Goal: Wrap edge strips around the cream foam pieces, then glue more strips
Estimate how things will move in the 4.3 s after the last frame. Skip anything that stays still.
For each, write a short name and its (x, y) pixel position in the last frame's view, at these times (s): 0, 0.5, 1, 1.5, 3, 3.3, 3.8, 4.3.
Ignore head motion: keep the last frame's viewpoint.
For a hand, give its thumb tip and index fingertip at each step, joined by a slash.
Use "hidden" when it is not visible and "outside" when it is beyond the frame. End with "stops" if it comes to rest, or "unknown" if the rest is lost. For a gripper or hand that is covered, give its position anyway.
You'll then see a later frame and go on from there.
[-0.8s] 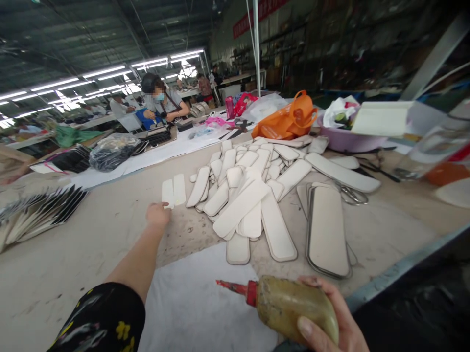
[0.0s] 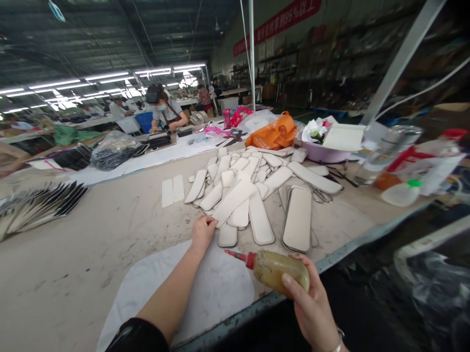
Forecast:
glue squeeze bottle with red nozzle: (278, 271) (282, 274) (285, 274) (273, 283) (208, 305) (238, 283) (225, 297) (191, 327)
flat cream strip: (233, 202) (232, 199) (223, 200) (200, 300) (196, 281) stops
left hand: (214, 221)/(214, 222) (212, 221)/(212, 219) (208, 220)/(208, 217) (164, 317)/(167, 314) (156, 330)/(167, 318) stops
right hand: (288, 278)/(294, 257) (292, 281)/(298, 260) (296, 281)/(302, 261) (281, 292)/(289, 267) (216, 316)/(210, 298) (243, 292)/(244, 273) (228, 307)/(234, 284) (198, 340)/(196, 313)

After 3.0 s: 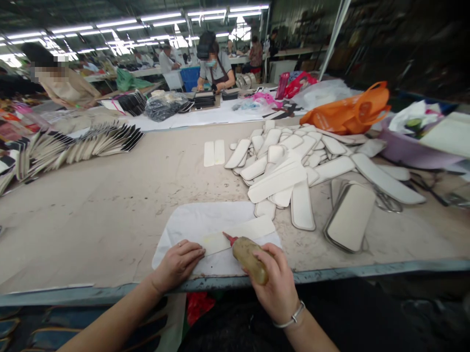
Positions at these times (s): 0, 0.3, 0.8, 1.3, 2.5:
glue squeeze bottle with red nozzle: (249, 257) (281, 251) (267, 257) (234, 267) (254, 266)
right hand: (254, 267)/(254, 252) (283, 259)/(291, 245) (268, 266)/(280, 250) (237, 278)/(240, 259) (259, 276)/(261, 259)

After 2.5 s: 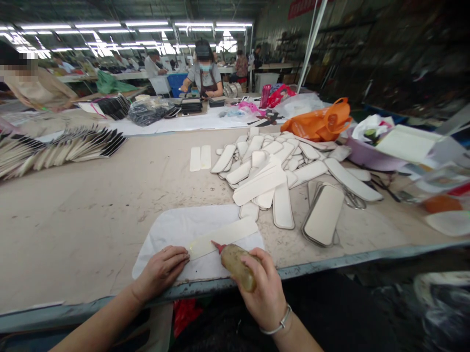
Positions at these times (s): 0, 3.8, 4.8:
glue squeeze bottle with red nozzle: (236, 265) hidden (311, 253)
flat cream strip: (222, 237) (183, 162) (183, 162)
left hand: (183, 263)/(191, 258) (216, 189)/(215, 187) unknown

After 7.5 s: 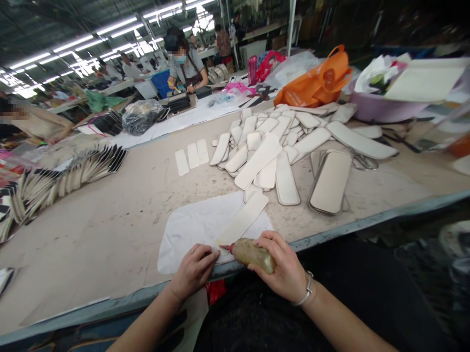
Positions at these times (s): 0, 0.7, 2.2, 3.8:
glue squeeze bottle with red nozzle: (252, 254) (285, 227) (289, 212) (303, 224)
flat cream strip: (242, 221) (241, 224) (241, 223) (159, 214)
left hand: (212, 262)/(220, 254) (211, 261)/(221, 254) (212, 261)/(222, 253) (120, 202)/(116, 205)
right hand: (255, 266)/(255, 244) (288, 235)/(291, 219) (289, 217)/(297, 204) (308, 231)/(320, 214)

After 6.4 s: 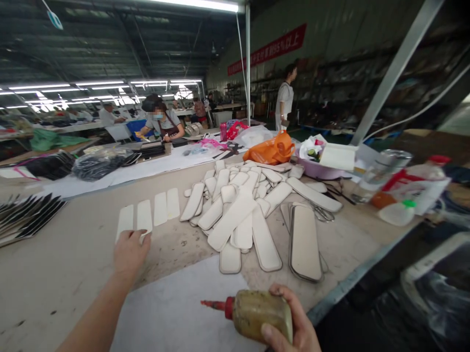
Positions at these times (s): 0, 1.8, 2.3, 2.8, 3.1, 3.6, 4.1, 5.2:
glue squeeze bottle with red nozzle: (260, 315) hidden hidden hidden outside outside (288, 312) outside
flat cream strip: (232, 220) (219, 335) (213, 349) outside (227, 328) (227, 325) (225, 327) (228, 323)
left hand: (150, 234)/(148, 232) outside outside outside outside outside stops

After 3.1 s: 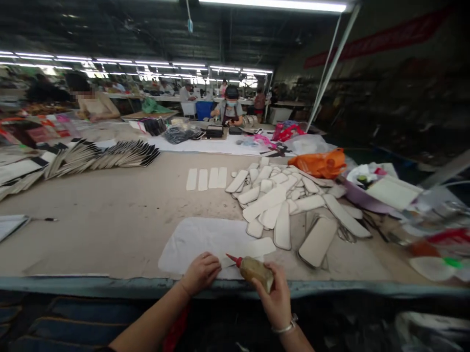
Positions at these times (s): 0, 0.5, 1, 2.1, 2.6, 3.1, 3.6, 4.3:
glue squeeze bottle with red nozzle: (255, 272) (252, 269) (286, 262) (250, 282) (283, 271) (263, 274) (290, 270) (298, 270)
right hand: (257, 278)/(265, 265) (253, 278)/(259, 264) (286, 267)/(295, 258) (251, 291)/(257, 274) (284, 279)/(291, 268) (264, 283)/(271, 269) (291, 276)/(300, 266) (298, 276)/(308, 268)

